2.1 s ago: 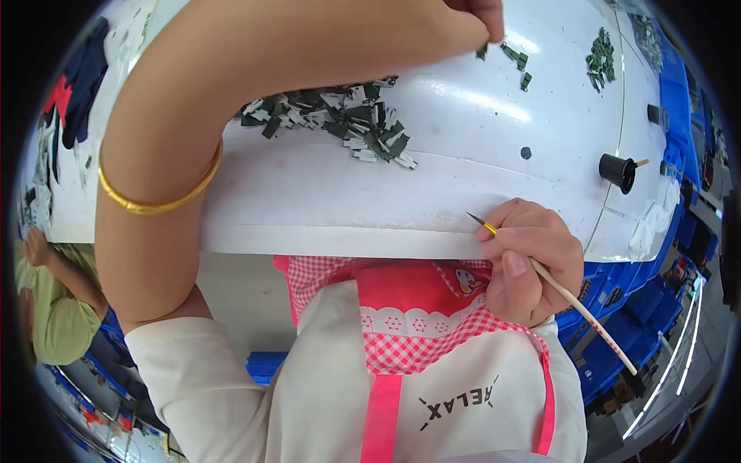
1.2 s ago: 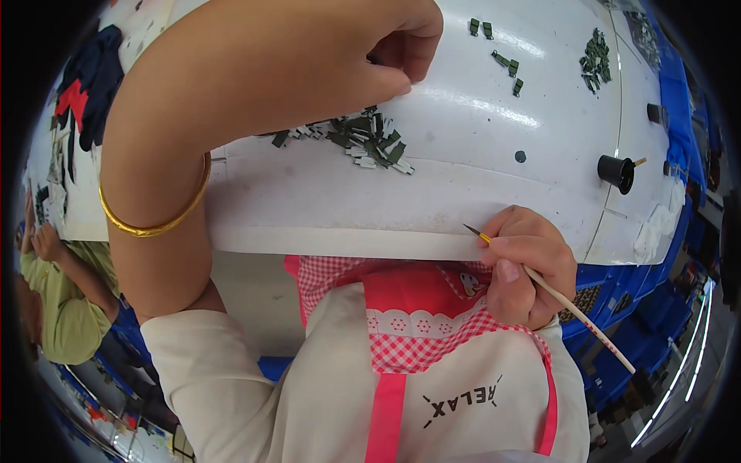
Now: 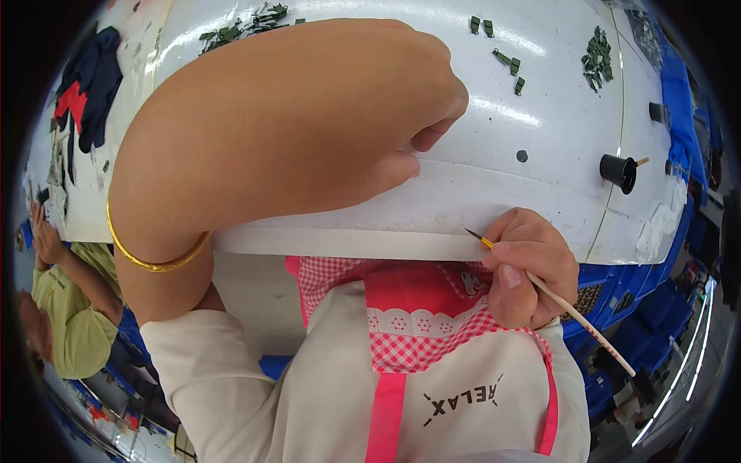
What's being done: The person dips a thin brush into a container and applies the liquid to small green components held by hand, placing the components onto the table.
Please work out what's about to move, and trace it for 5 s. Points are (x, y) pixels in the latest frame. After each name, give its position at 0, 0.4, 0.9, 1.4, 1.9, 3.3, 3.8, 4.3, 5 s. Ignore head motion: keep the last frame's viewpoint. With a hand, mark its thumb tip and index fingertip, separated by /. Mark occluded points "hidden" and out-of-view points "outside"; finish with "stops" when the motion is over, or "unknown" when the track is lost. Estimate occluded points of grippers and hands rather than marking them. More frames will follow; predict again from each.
thin wooden paintbrush: (559, 301) (562, 301) (565, 302) (568, 285) (546, 291) (545, 292) (549, 292) (565, 292) (565, 305)
small green component: hidden (437, 167) (444, 179) (450, 190) hidden hidden hidden (453, 41) (470, 3)
left hand: (375, 140)/(388, 132) (404, 143)/(403, 134) (496, 136)/(486, 125) (450, 164)/(450, 164) (431, 187)/(432, 192) (454, 192)/(457, 192) (453, 191)/(456, 186) (453, 36)/(456, 37) (415, 59)/(412, 43)
right hand: (498, 257)/(500, 254) (500, 260)/(505, 254) (502, 262)/(507, 257) (526, 257)/(522, 243) (483, 244)/(484, 238) (477, 244)/(481, 236) (477, 241)/(479, 234) (506, 254)/(502, 248) (505, 266)/(507, 264)

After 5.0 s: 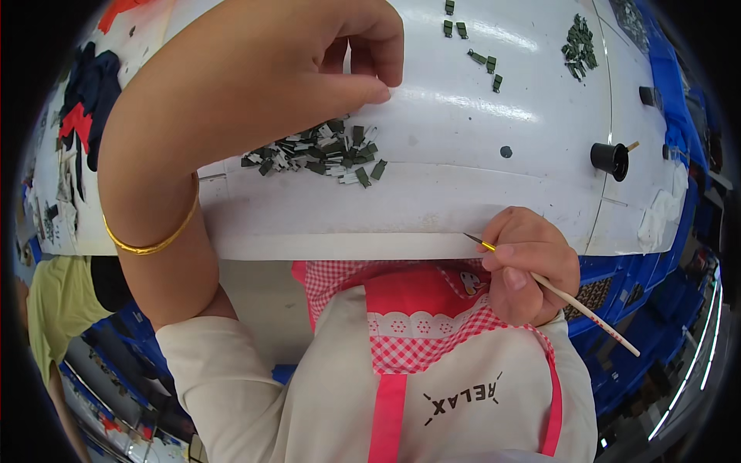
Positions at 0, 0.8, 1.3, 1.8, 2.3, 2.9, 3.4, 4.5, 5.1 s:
thin wooden paintbrush: (560, 293) (675, 291) (674, 223) hidden hidden (578, 292) (538, 286) stops
small green component: (358, 135) hidden hidden (455, 151) (460, 172) (440, 208) hidden hidden hidden
left hand: (394, 65)/(392, 51) (384, 111)/(400, 98) (385, 115)/(410, 103) (426, 135)/(450, 136) (437, 158)/(457, 155) (434, 177)/(440, 180) (426, 187)/(429, 191) (432, 193)/(436, 191) (451, 190)/(453, 187)
right hand: (500, 258)/(499, 254) (667, 253)/(672, 227) (640, 185)/(634, 177) unknown

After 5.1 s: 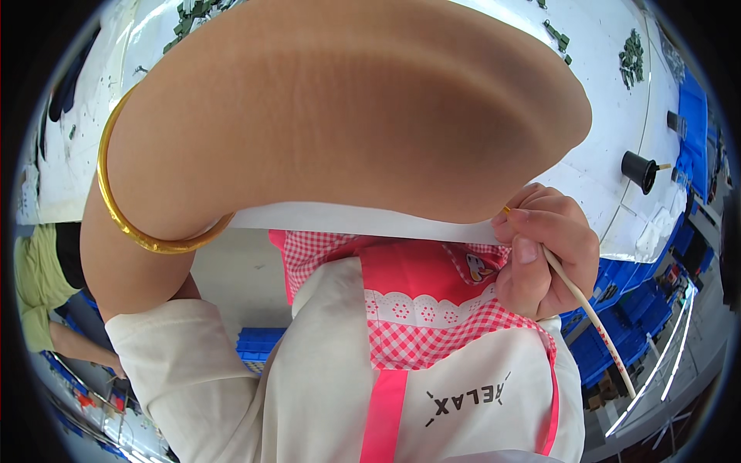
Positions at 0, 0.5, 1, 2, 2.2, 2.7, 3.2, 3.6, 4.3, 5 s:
left hand: (493, 169)/(492, 165) (485, 165)/(485, 156) outside (417, 79)/(434, 61) (419, 72)/(433, 60) (488, 137)/(491, 140) (458, 156)/(463, 157) (476, 161)/(478, 163) (483, 157)/(481, 160) (464, 159)/(464, 161)
right hand: (513, 228)/(519, 218) (522, 235)/(527, 229) (523, 243)/(529, 238) (520, 248)/(527, 242) (521, 249)/(527, 245) (528, 248)/(535, 245) (506, 228)/(511, 221) (509, 229)/(516, 220) (514, 228)/(508, 209) (497, 221)/(509, 210)

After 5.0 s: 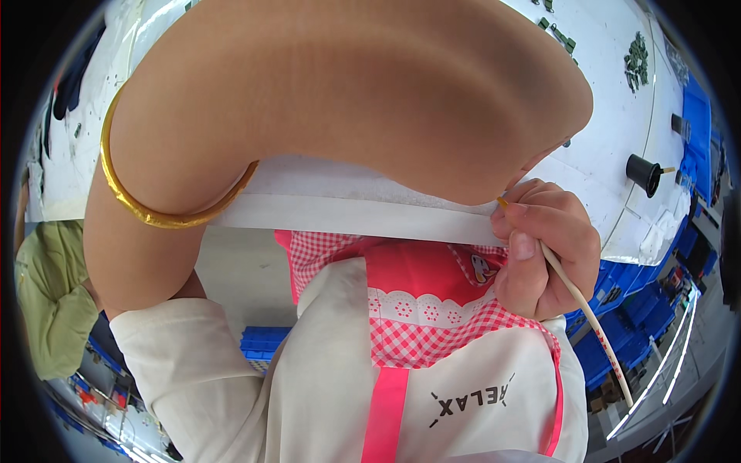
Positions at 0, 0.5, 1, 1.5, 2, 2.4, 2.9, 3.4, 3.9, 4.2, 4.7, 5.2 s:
thin wooden paintbrush: (577, 295) (575, 293) (574, 293) (574, 292) (608, 322) (611, 290) (613, 293) (619, 303) (649, 290) stops
small green component: hidden hidden hidden hidden (517, 117) outside outside outside outside outside outside outside
small green component: hidden hidden hidden hidden hidden (408, 75) (408, 75) (426, 74) (447, 73) (458, 83) stops
left hand: (475, 161)/(475, 164) (484, 165)/(483, 164) (488, 163)/(486, 162) (489, 170)/(485, 167) (542, 92)/(525, 98) outside (423, 19)/(442, 2) (393, 47)/(413, 32) (418, 43)/(436, 33) (447, 56)/(457, 47) outside outside
right hand: (506, 223)/(518, 213) (507, 224)/(516, 215) (506, 221)/(515, 212) (508, 223)/(515, 215) (573, 270)/(576, 259) (572, 237)/(576, 229) (574, 241)/(580, 232) (588, 256)/(593, 247) (638, 259)/(642, 240) (641, 256)/(643, 235) (629, 245)/(630, 233) (630, 255)/(632, 244)

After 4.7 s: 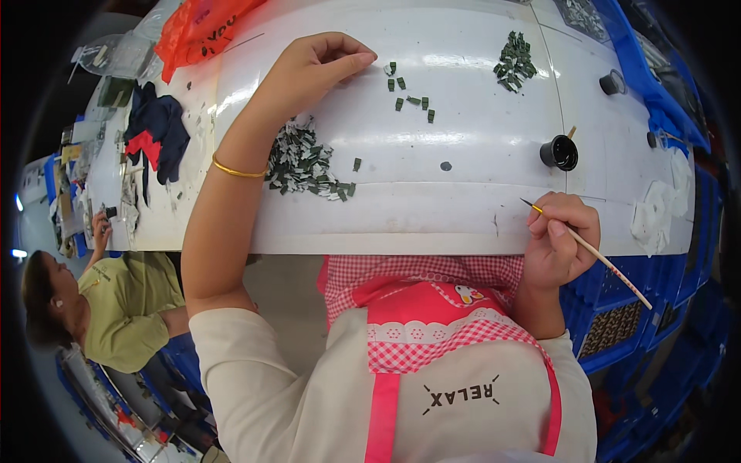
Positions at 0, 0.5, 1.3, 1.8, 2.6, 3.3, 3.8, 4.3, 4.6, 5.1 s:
thin wooden paintbrush: (593, 250) (596, 251) (595, 248) (594, 248) (594, 245) (591, 233) (591, 229) (589, 220) stops
small green component: (393, 67) (393, 67) (393, 67) (393, 67) (387, 78) (395, 91) stops
small green component: (387, 69) (388, 72) (389, 75) (385, 71) (384, 82) (381, 75) (377, 77) (378, 114) stops
left hand: (367, 56)/(365, 55) (392, 69)/(380, 64) (387, 66)/(376, 68) (380, 64)/(378, 65) (377, 82)/(372, 73) (372, 78)/(365, 76) (359, 82)/(365, 69) (365, 113)/(375, 100) (359, 119)/(368, 97) (367, 123)/(367, 100)
right hand: (557, 221)/(552, 210) (560, 229)/(554, 218) (558, 231)/(552, 217) (558, 229)/(551, 217) (556, 228)/(551, 217) (561, 231)/(555, 216) (563, 232)/(555, 225) (572, 224)/(562, 224) stops

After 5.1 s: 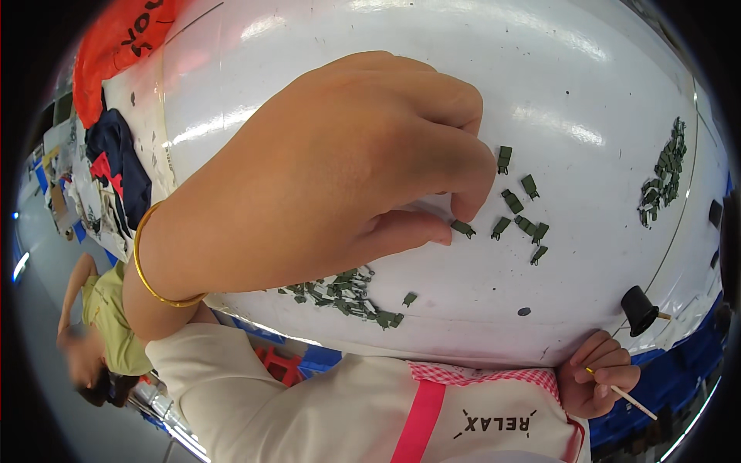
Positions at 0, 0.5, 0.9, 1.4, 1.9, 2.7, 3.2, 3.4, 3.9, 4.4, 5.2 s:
small green component: (504, 160) (504, 160) (504, 160) (504, 160) (504, 160) (564, 190) (557, 187) (557, 187) (572, 186) hidden hidden
small green component: (463, 228) (463, 228) (463, 228) (463, 228) (463, 228) (500, 253) (489, 246) (489, 246) hidden hidden hidden
small green component: (529, 186) (529, 186) (529, 186) (529, 186) (529, 186) (548, 202) (544, 201) (544, 201) (562, 201) hidden hidden
small green component: (526, 225) (526, 225) (526, 225) (526, 225) (526, 225) (530, 236) (521, 231) (521, 231) (542, 229) hidden hidden
small green component: (540, 233) (540, 233) (540, 233) (540, 233) (540, 233) (540, 233) (540, 233) (540, 233) (560, 241) hidden hidden
small green component: (538, 255) (538, 255) (538, 255) (538, 255) (538, 255) (538, 255) (538, 255) (538, 255) (562, 257) hidden hidden
left hand: (435, 237)/(445, 207) (431, 245)/(434, 204) (403, 233)/(389, 214) (438, 268)/(438, 90) (473, 285)/(532, 95) (531, 231)/(642, 120) (509, 257)/(607, 116) (521, 252)/(618, 116) (565, 251)/(643, 115) (641, 242)/(685, 91) (399, 279)/(396, 273)

